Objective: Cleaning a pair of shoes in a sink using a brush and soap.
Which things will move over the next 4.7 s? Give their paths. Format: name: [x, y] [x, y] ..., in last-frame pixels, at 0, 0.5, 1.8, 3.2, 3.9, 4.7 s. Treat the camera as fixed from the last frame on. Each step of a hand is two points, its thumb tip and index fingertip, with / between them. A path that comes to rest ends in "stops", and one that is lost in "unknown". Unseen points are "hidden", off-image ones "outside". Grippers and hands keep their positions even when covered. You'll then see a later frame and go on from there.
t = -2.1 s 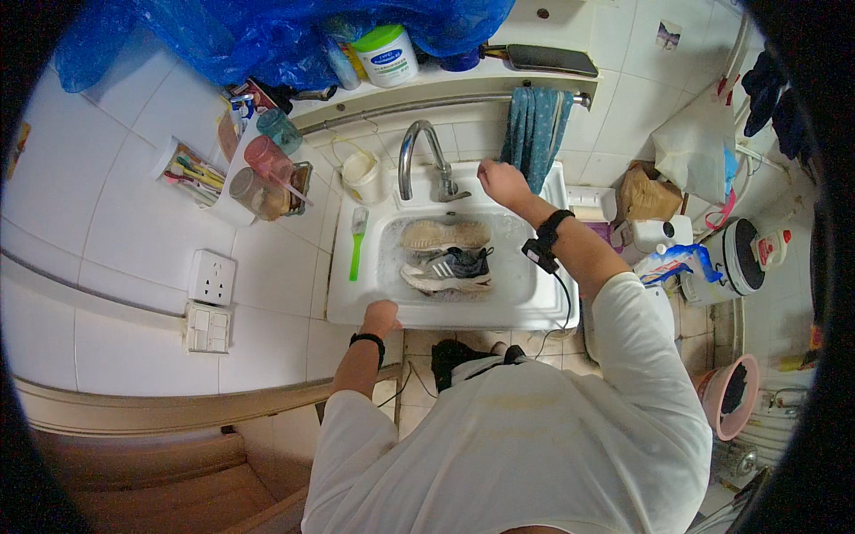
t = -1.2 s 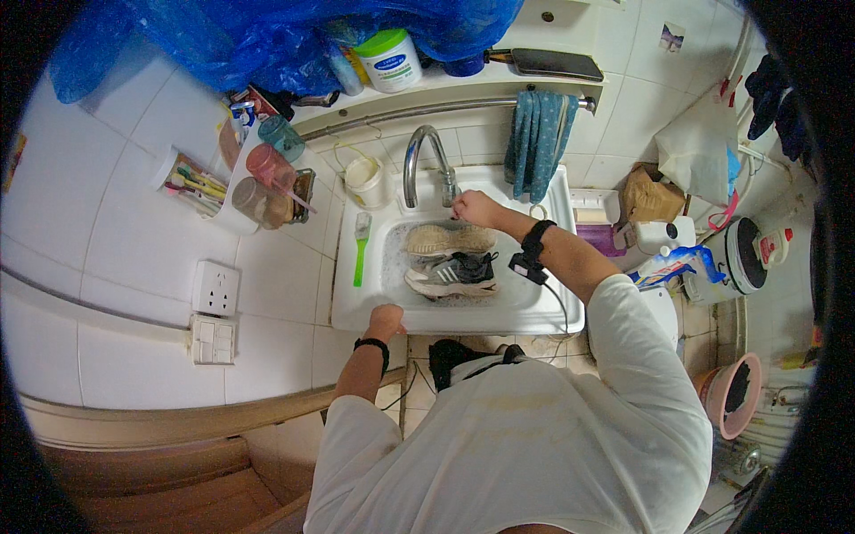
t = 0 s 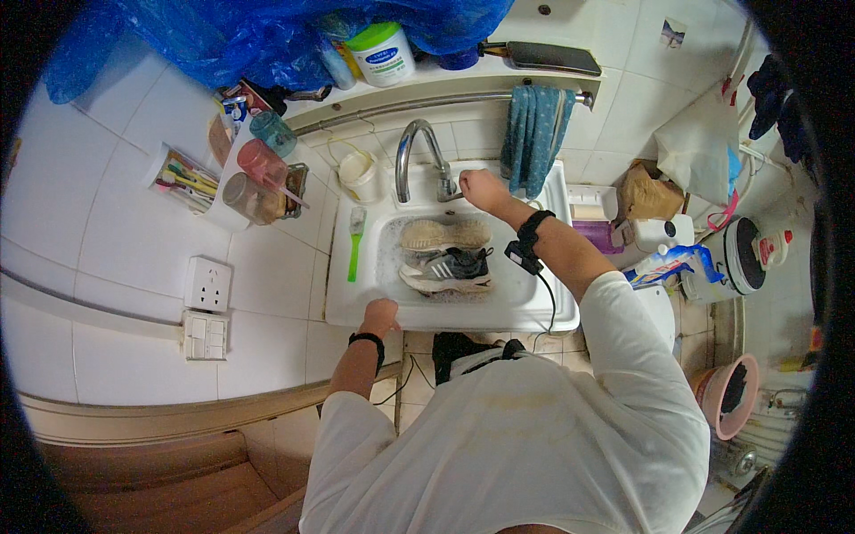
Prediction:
left hand: [395, 329]/[386, 318] [393, 327]/[386, 317] [506, 235]/[502, 175] [482, 226]/[501, 188] [485, 232]/[494, 187] [475, 236]/[478, 224]
right hand: [464, 184]/[466, 187] [452, 146]/[455, 151] [481, 195]/[481, 186] [475, 203]/[472, 191] [489, 218]/[489, 208] [489, 231]/[481, 231]

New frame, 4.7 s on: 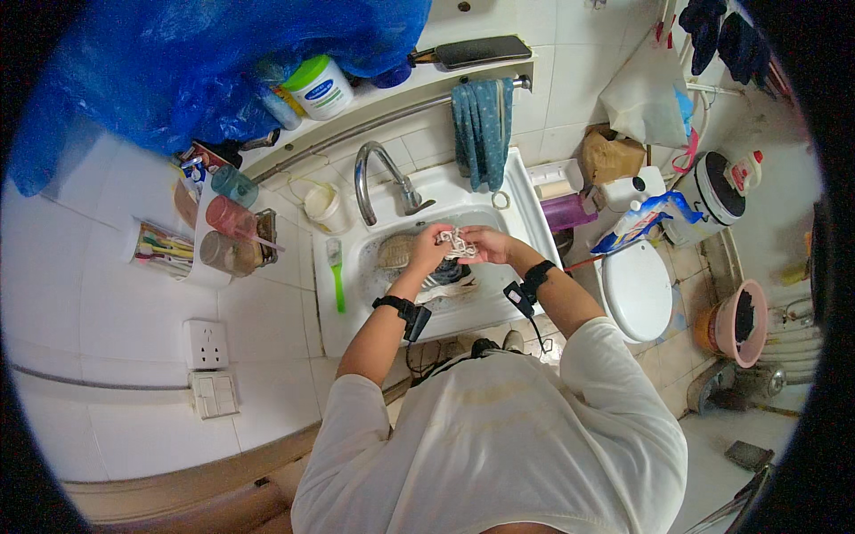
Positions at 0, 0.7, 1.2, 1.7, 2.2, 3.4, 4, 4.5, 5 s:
white shoelaces: [457, 244] [443, 247] [424, 252] [432, 249] [490, 216] [696, 293] [678, 289] [670, 287] [662, 296]
left hand: [450, 240]/[449, 228] [426, 249]/[427, 244] [381, 241]/[384, 239] [388, 227]/[395, 225] [436, 191]/[445, 191] [740, 250]/[739, 261] [737, 232]/[740, 241] [683, 187]/[683, 197] [648, 185]/[641, 190]
right hand: [462, 232]/[453, 235] [453, 223]/[443, 226] [441, 238]/[436, 237] [492, 205]/[485, 210] [603, 169]/[598, 170] [695, 308]/[694, 291] [649, 309]/[651, 295] [669, 320]/[664, 319] [691, 353]/[683, 352]

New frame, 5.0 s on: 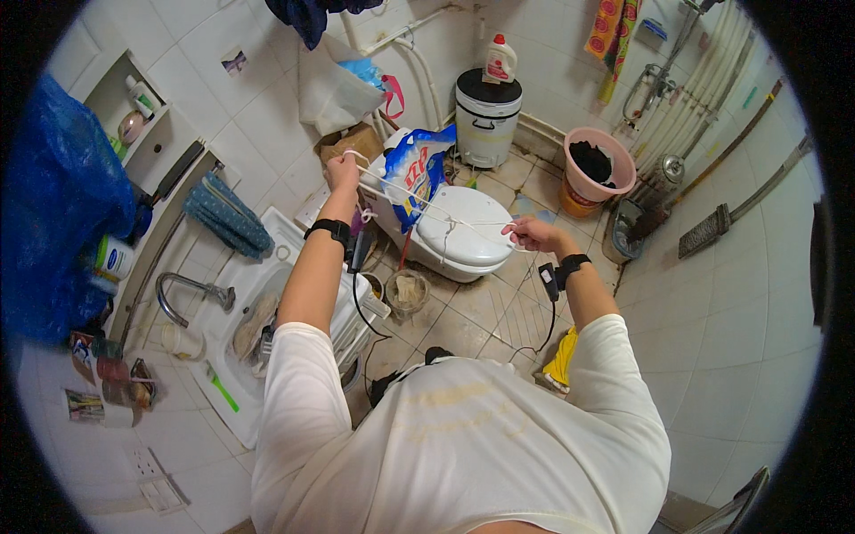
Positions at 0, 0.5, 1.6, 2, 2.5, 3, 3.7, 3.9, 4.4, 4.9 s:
white shoelaces: [434, 214] [475, 215] [480, 298] [478, 295] [476, 291] [487, 262] [476, 290] [473, 290] [488, 263] [498, 269]
left hand: [349, 152]/[353, 160] [382, 181]/[381, 175] [279, 187]/[282, 178] [305, 188]/[307, 175] [476, 239]/[478, 229] [493, 260]/[495, 252] [433, 324]/[444, 325] [438, 326]/[447, 326] [496, 236]/[497, 233] [502, 248]/[500, 236]
right hand: [513, 227]/[505, 233] [589, 211]/[585, 207] [668, 305]/[660, 300] [659, 323]/[648, 315] [541, 252]/[516, 256] [505, 234]/[495, 238] [522, 228]/[514, 227] [515, 223]/[503, 221] [492, 251]/[478, 257] [512, 247]/[498, 246]

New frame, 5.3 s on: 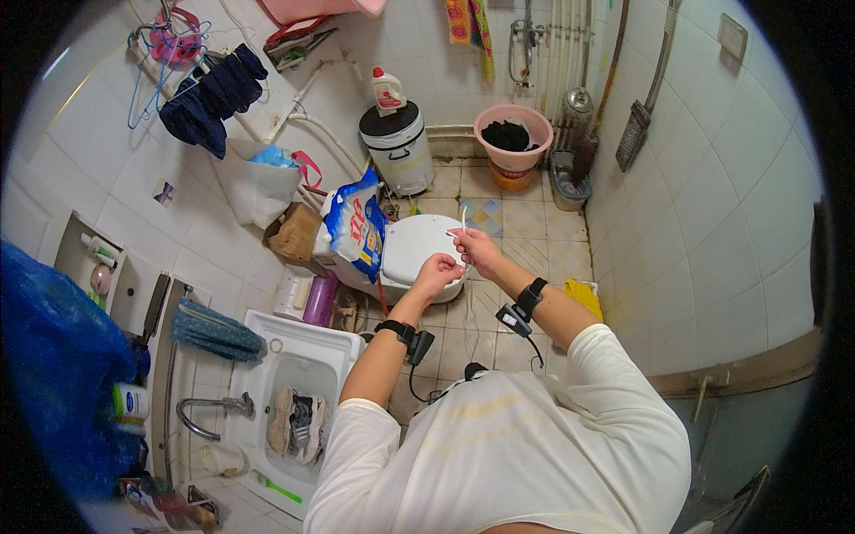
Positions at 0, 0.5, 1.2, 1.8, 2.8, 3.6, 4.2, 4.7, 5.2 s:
white shoelaces: [465, 254] [452, 231] [471, 235] [473, 267] [416, 249] [407, 251] [427, 252] [416, 255] [421, 294]
left hand: [462, 269]/[456, 262] [443, 229]/[443, 226] [462, 210]/[462, 204] [448, 213]/[445, 211] [388, 207]/[384, 202] [374, 198]/[369, 188] [379, 190]/[378, 187] [311, 190]/[312, 185] [260, 349]/[265, 353]
right hand: [458, 232]/[448, 234] [454, 232]/[446, 239] [464, 227]/[454, 236] [455, 239]/[449, 252] [391, 217]/[380, 221] [380, 200]/[377, 208] [386, 196]/[383, 205] [440, 265]/[448, 274] [472, 266]/[477, 273]

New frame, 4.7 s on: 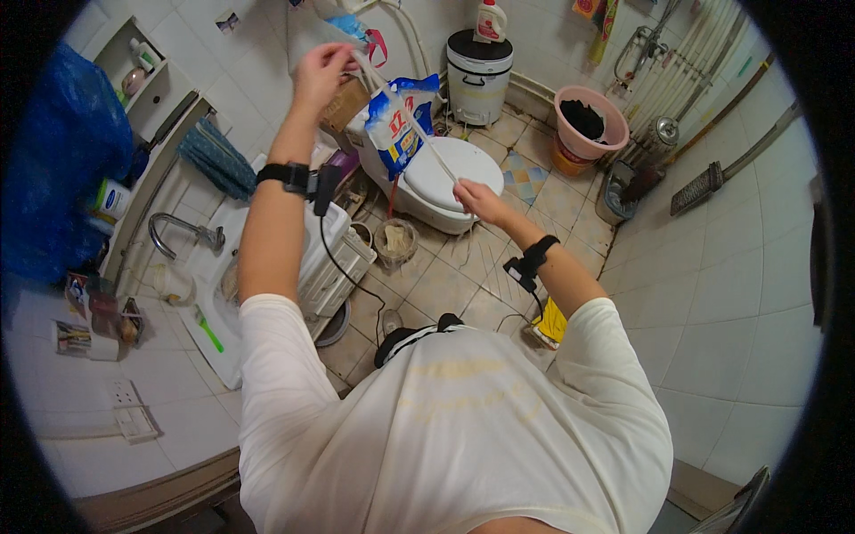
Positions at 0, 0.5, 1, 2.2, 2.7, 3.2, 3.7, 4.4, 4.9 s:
white shoelaces: [434, 154] [423, 199] [452, 208] [448, 187] [448, 194] [393, 209] [354, 213] [310, 261] [295, 271]
left hand: [361, 47]/[365, 45] [250, 186]/[254, 191] [413, 223]/[415, 211] [390, 143]/[390, 158] [384, 150]/[384, 164] [381, 187]/[379, 195] [327, 227]/[333, 235] [300, 244]/[306, 248] [278, 241]/[285, 243]
right hand: [454, 178]/[457, 192] [485, 198]/[486, 208] [464, 198]/[462, 208] [500, 209]/[497, 210] [504, 227]/[506, 225] [395, 199]/[390, 207] [362, 202]/[369, 210] [302, 230]/[305, 236] [291, 257]/[288, 251]

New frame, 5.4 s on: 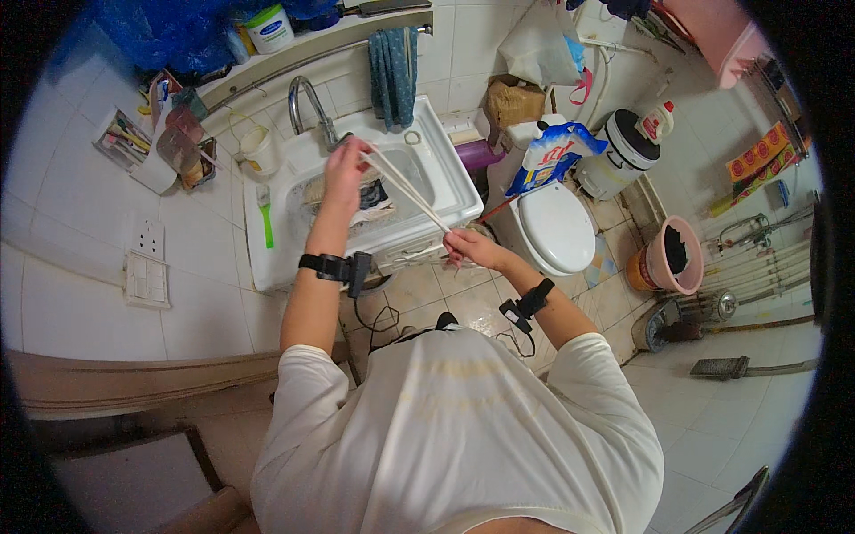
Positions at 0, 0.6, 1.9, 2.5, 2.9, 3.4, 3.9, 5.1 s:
white shoelaces: [418, 200] [405, 237] [444, 264] [382, 173] [349, 78] [342, 89] stops
left hand: [356, 141]/[369, 149] [275, 191]/[284, 192] [405, 230]/[421, 255] [384, 143]/[389, 149] [343, 60]/[351, 65] [332, 58]/[338, 61] [336, 58]/[343, 60] [351, 113]/[350, 114]
right hand: [447, 237]/[451, 251] [476, 256]/[479, 269] [435, 226]/[429, 243] [382, 189]/[392, 187] [363, 85]/[357, 84] [349, 56]/[333, 62] [344, 56]/[330, 59] [359, 92]/[338, 106]

